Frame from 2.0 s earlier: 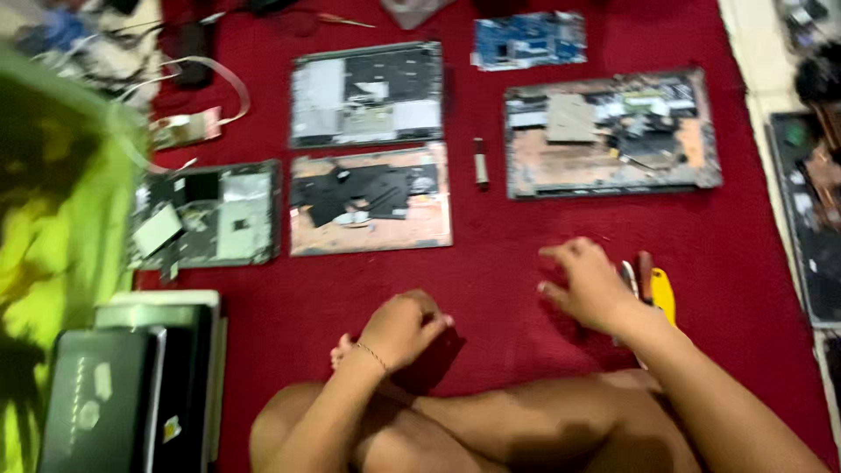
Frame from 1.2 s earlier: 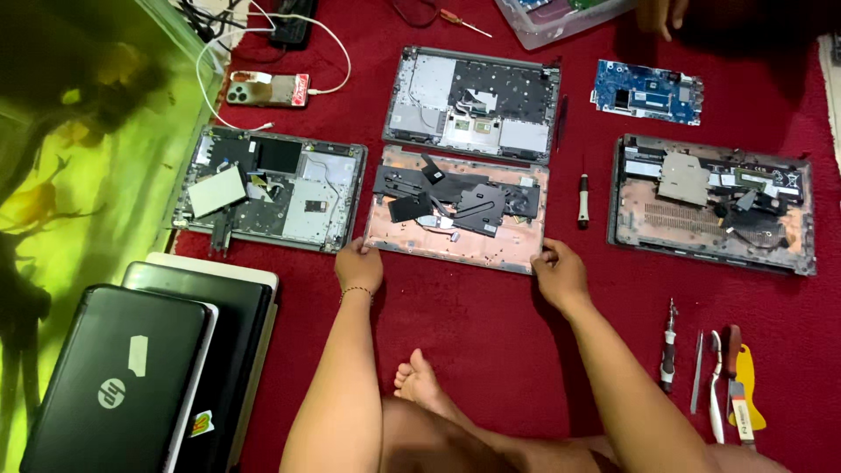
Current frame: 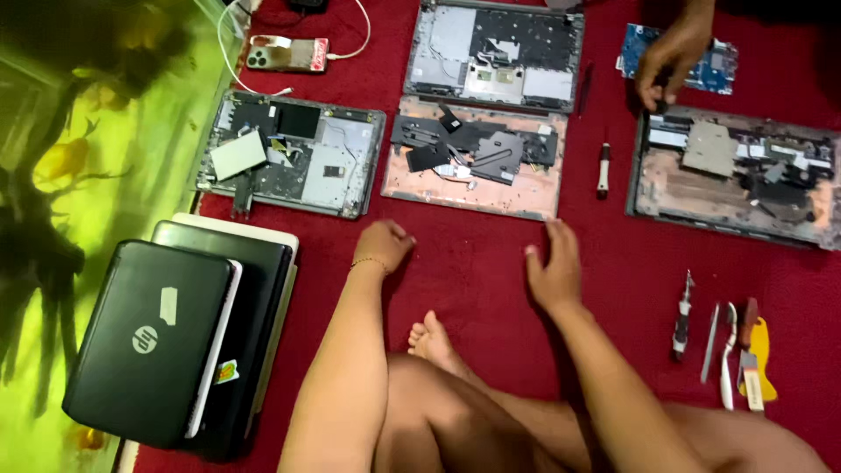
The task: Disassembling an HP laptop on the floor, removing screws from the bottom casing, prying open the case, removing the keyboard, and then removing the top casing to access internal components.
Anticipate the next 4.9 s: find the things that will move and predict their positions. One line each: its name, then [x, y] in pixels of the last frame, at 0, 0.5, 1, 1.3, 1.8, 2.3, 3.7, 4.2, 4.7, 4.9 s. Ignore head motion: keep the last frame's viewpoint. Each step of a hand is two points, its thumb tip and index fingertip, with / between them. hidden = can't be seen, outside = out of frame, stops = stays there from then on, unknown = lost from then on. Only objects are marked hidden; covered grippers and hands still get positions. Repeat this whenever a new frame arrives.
black HP laptop: [150, 342] [150, 342] [148, 331] [170, 362] [338, 451] [657, 459] [546, 321] [555, 331] stops
black and white ratchet screwdriver: [682, 319] [682, 319] [682, 319] [682, 319] [682, 319] [682, 319] [682, 319] [682, 319] [697, 319] [686, 346]
left hand: [409, 234]/[404, 227] [238, 368]/[206, 343] [135, 402]/[121, 415] [112, 440]/[91, 434] outside/[123, 432] outside/[460, 400] [490, 334]/[470, 315] [488, 345]/[470, 327] [489, 407]/[469, 359] [466, 366]/[450, 350]
right hand: [539, 249]/[554, 224] [353, 282]/[350, 251] [189, 310]/[199, 261] [211, 333]/[262, 288] [633, 425]/[500, 280] outside [606, 339]/[629, 317] [670, 336]/[687, 308] [703, 337]/[702, 320] [703, 356]/[703, 340]

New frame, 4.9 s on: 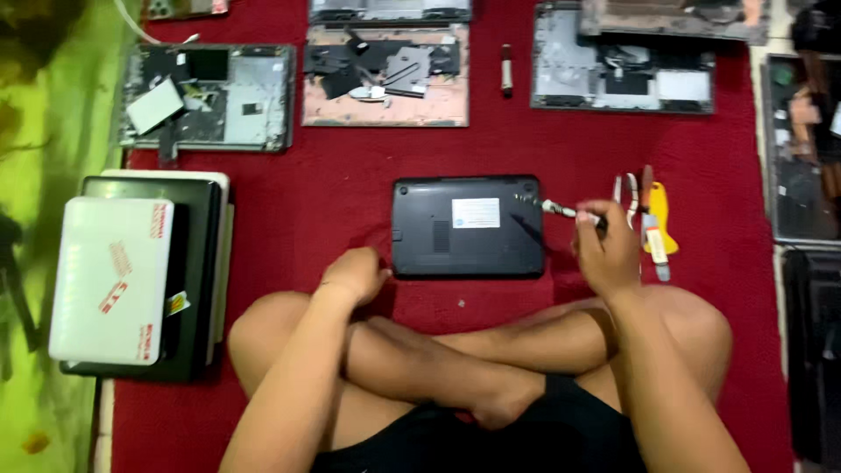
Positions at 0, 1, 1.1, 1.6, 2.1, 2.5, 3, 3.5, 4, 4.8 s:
black and white ratchet screwdriver: [568, 213] [427, 270] [409, 269] hidden hidden hidden hidden hidden hidden [398, 248]
left hand: [387, 268]/[375, 260] [390, 271]/[384, 270] [390, 270]/[387, 270] [386, 276]/[379, 274] [387, 259]/[391, 251] [393, 271]/[413, 217] [402, 264]/[421, 208] [398, 268]/[402, 218] [385, 254]/[388, 236] [394, 258]/[400, 249]
right hand: [580, 217]/[580, 204] [427, 272]/[431, 265] [414, 278]/[418, 273] [399, 270]/[403, 278] [396, 274]/[393, 268] [395, 284]/[390, 267] [408, 264]/[403, 244] [408, 252]/[394, 230] [408, 247]/[398, 236] [410, 251]/[403, 237]

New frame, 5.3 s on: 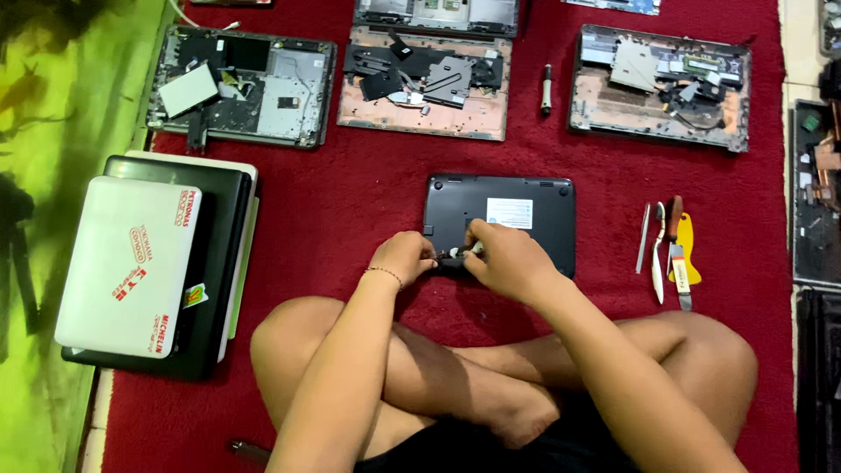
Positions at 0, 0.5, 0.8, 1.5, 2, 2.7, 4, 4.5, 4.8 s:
black and white ratchet screwdriver: [460, 251] [607, 274] [609, 274] [594, 271] [583, 268] [590, 268] [592, 273] [592, 271] [607, 274]
left hand: [430, 263]/[434, 260] [388, 248]/[388, 252] [397, 249]/[395, 254] [401, 245]/[397, 247] [383, 236]/[384, 239] [393, 244]/[384, 241] [437, 237]/[438, 237] [444, 250]/[447, 242] [465, 259]/[469, 247]
right hand: [473, 254]/[477, 250] [614, 282]/[628, 274] [608, 283]/[620, 274] [590, 278]/[594, 274] [589, 268]/[592, 244] [596, 273]/[596, 243] [600, 278]/[604, 252] [599, 281]/[608, 261] [616, 285]/[625, 274]

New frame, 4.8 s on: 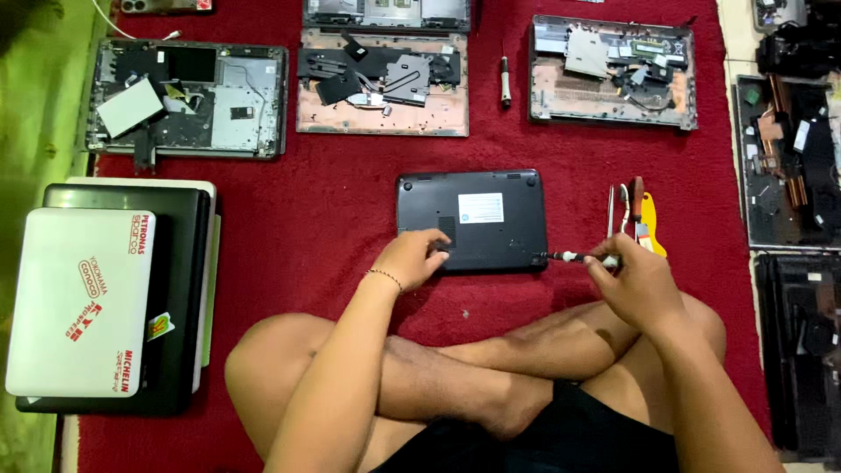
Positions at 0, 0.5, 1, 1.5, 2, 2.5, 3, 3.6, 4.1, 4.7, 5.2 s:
black HP laptop: [472, 221] [474, 222] [474, 222] [474, 222] [481, 227] [507, 231] [508, 219] [510, 221] [507, 221] [452, 216] [435, 217]
black and white ratchet screwdriver: [581, 258] [539, 260] [581, 221] [553, 227] [569, 228] [626, 226] [570, 229] [499, 230] [480, 232] [452, 218] hidden
left hand: [442, 257]/[445, 244] [469, 258]/[475, 255] [371, 253]/[376, 257] [369, 254]/[370, 249] [434, 277]/[401, 228] [440, 253]/[427, 225] [452, 236]/[443, 212] [452, 234]/[449, 207] [453, 235]/[450, 210] [450, 231]/[448, 206] [450, 226]/[442, 200]
right hand: [590, 268]/[598, 256] [560, 259]/[562, 251] [579, 242]/[572, 224] [542, 258]/[557, 253] [545, 264]/[567, 258] [598, 243]/[606, 236] [594, 247]/[597, 239] [514, 237]/[526, 228] [492, 238]/[503, 233] [462, 227]/[490, 228] [460, 221]/[449, 212]

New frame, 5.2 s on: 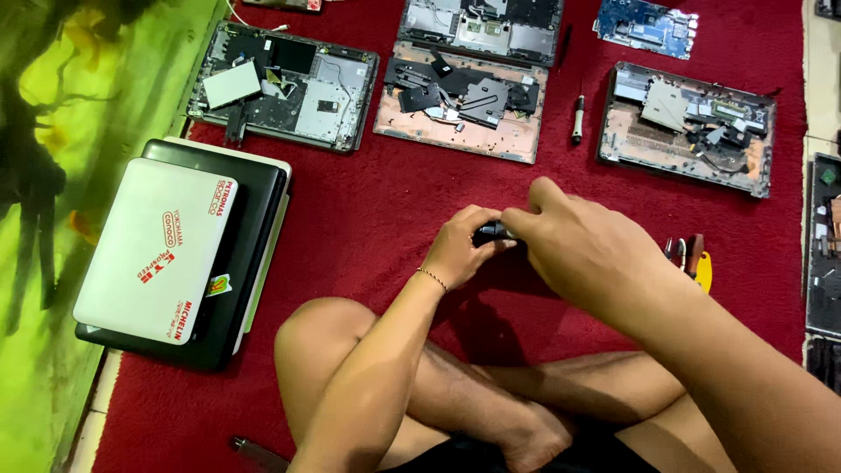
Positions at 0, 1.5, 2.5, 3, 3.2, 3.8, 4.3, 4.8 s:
black HP laptop: [494, 233] [510, 232] [554, 237] [560, 237] [559, 237] [558, 236] stops
black and white ratchet screwdriver: hidden [531, 229] [580, 225] [606, 242] [606, 242] [603, 241] [602, 239] [585, 235]
left hand: [510, 243]/[507, 217] [511, 238]/[516, 219] [507, 225]/[510, 223] stops
right hand: [536, 238]/[527, 227] [541, 245]/[526, 195] [593, 234]/[605, 214] [614, 253]/[636, 244] [613, 253]/[636, 243] [610, 250]/[632, 245] [609, 251]/[630, 241] [588, 244]/[615, 243]

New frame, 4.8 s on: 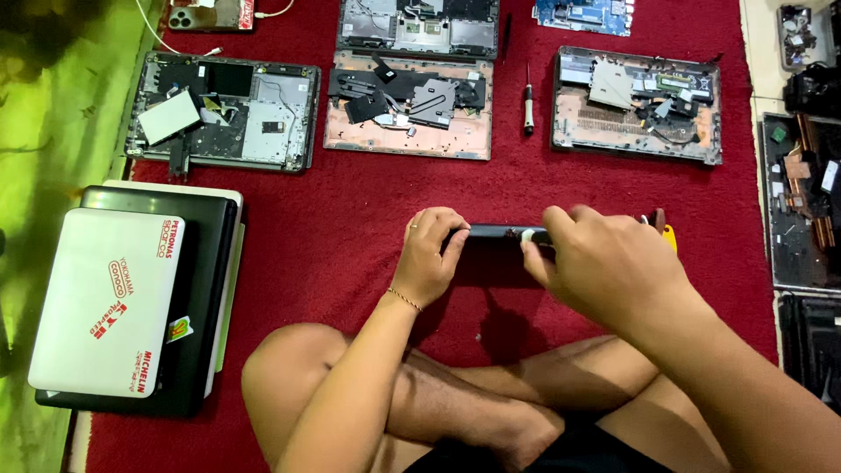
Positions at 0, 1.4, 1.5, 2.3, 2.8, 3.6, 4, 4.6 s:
black HP laptop: [510, 234] [513, 230] [513, 231] [521, 231] [527, 231] [551, 229] stops
black and white ratchet screwdriver: [532, 235] [531, 227] [534, 226] [548, 229] [555, 226] [616, 232] stops
left hand: [464, 231]/[466, 228] [498, 233]/[497, 227] [498, 234]/[495, 230] [494, 229]/[496, 227] [495, 225]/[499, 220] [492, 229]/[493, 229] stops
right hand: [536, 244]/[561, 240] [542, 238]/[537, 202] [542, 243]/[542, 200] [562, 238]/[569, 223] [571, 226]/[583, 212] [621, 240]/[645, 234] [621, 239]/[645, 233] [616, 238]/[636, 232]

